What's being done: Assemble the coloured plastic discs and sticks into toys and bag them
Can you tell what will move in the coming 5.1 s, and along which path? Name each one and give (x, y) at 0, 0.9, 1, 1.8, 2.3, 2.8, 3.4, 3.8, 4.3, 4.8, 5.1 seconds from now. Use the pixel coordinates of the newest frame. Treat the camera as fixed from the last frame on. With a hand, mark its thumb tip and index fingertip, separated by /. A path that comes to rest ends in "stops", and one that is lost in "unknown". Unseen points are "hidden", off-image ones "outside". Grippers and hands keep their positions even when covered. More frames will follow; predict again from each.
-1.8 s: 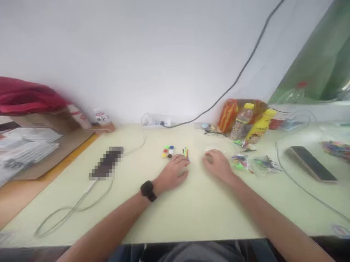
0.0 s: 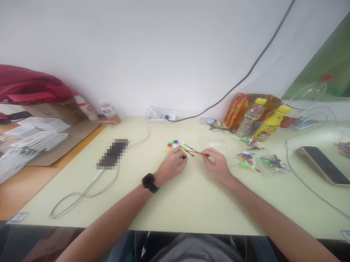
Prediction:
black plastic disc: (184, 156) (191, 160) (191, 160) (184, 155) (185, 156) (185, 156) (187, 157) (187, 156) (193, 160) (192, 162) (193, 162)
black plastic stick: (186, 151) (186, 151) (186, 151) (186, 151) (191, 157) (190, 156) (193, 162) (199, 153) (197, 158) (196, 162) (197, 162)
red plastic stick: (203, 154) (195, 158) (196, 158) (197, 148) stops
left hand: (187, 158)/(188, 159) (196, 166)/(194, 160) (196, 166)/(194, 160) (189, 158)/(186, 155) (189, 159)/(186, 156) (190, 158)/(186, 156) (191, 162)/(188, 157) (192, 161)/(188, 155) (197, 165)/(196, 159) (196, 166)/(194, 163) (197, 167)/(193, 165)
right hand: (203, 155)/(199, 156) (198, 159)/(197, 160) (197, 160)/(197, 161) (196, 167)/(190, 159) (197, 167)/(193, 164) (198, 167)/(193, 163) (199, 166)/(195, 167) (203, 153)/(204, 155) (199, 160)/(194, 159) (198, 164)/(197, 164) (198, 163)/(198, 163)

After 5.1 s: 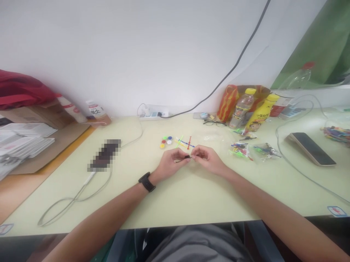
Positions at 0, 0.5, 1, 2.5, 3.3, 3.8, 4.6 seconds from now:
left hand: (191, 161)/(188, 160) (189, 159)/(189, 153) (188, 156)/(187, 152) (187, 158)/(188, 153) stops
right hand: (192, 157)/(192, 157) (196, 150)/(194, 150) (202, 144)/(197, 156) (199, 147)/(208, 164) (196, 151)/(194, 142) (196, 152)/(191, 144) (191, 158)/(194, 154)

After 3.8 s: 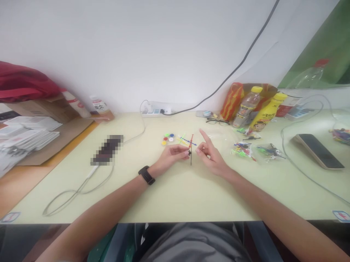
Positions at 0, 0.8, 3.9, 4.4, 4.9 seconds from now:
black plastic disc: (190, 152) (191, 154) (181, 147) stops
black plastic stick: (191, 156) (192, 157) (181, 141) stops
right hand: (198, 150)/(193, 142) (192, 156)/(195, 152) unknown

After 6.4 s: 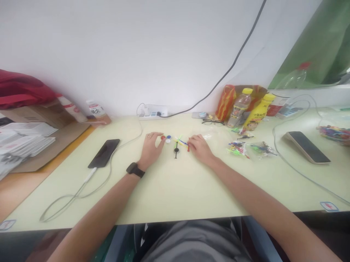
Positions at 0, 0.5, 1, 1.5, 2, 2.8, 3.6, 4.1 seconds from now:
red plastic stick: (189, 147) (188, 140) (193, 141) (188, 152) (188, 155) (188, 157) (184, 154) (184, 153)
red plastic disc: (163, 138) (178, 151) (179, 149) (183, 154) (184, 155) (184, 158) (183, 152) (183, 152)
left hand: (164, 139)/(165, 136) (179, 154)/(181, 152) (182, 152)/(182, 147) (187, 159)/(186, 152) (186, 159)/(187, 155) (185, 161)/(186, 159) (182, 154)/(181, 151) (183, 156)/(181, 152)
right hand: (191, 144)/(187, 147) (192, 140)/(189, 141) (197, 144)/(197, 146) (190, 154)/(185, 149) (190, 158)/(186, 156) (189, 156)/(189, 155) (193, 148)/(196, 165) (188, 156)/(191, 154)

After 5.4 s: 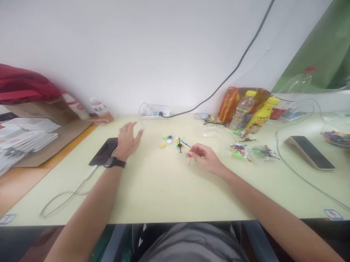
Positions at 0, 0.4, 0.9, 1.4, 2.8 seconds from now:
left hand: (143, 131)/(138, 123) (184, 158)/(187, 148) (187, 157)/(187, 153) (183, 153)/(184, 151) (180, 150)/(184, 145)
right hand: (189, 153)/(190, 155) (190, 152)/(190, 150) (189, 153)/(189, 150) (192, 153)/(195, 166) (190, 153)/(191, 154)

